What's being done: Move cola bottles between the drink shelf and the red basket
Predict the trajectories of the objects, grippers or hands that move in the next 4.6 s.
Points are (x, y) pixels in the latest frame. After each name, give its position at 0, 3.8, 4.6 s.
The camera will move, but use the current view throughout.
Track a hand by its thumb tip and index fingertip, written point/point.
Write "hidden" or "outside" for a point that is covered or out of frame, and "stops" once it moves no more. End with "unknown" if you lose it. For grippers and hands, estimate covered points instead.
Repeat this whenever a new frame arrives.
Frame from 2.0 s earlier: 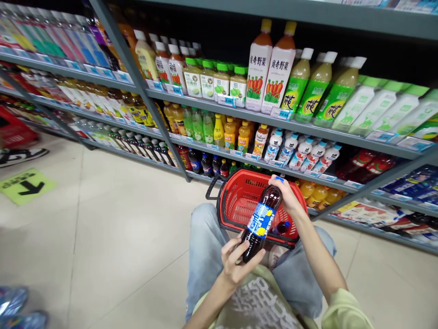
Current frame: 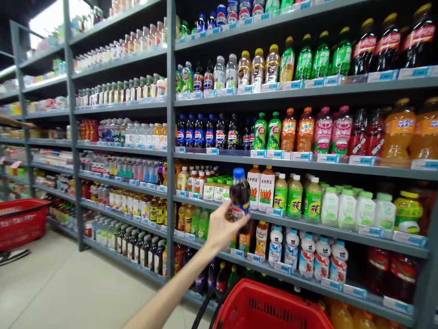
left hand: (248, 215)/(242, 204) outside outside

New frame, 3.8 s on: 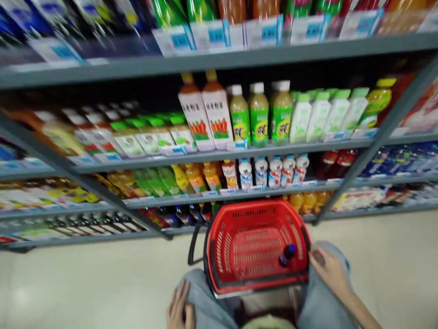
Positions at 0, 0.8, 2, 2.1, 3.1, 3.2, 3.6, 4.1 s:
cola bottle with blue cap and blue-yellow label: (287, 255) (286, 258) (265, 239) (268, 242) (268, 260) (267, 260) (273, 258) (261, 254)
left hand: (190, 304)/(189, 285) (197, 305)/(193, 286) (267, 268)/(251, 242) (269, 272)/(251, 243) (257, 281)/(278, 296) (242, 279)/(273, 289) (256, 299)/(256, 258) (262, 262)/(247, 237)
right hand: (311, 254)/(310, 254) (293, 257)/(289, 247) (271, 214)/(273, 204) (272, 213)/(274, 202) (259, 221)/(276, 219) (262, 217)/(274, 214) (264, 205)/(274, 210) (247, 214)/(262, 222)

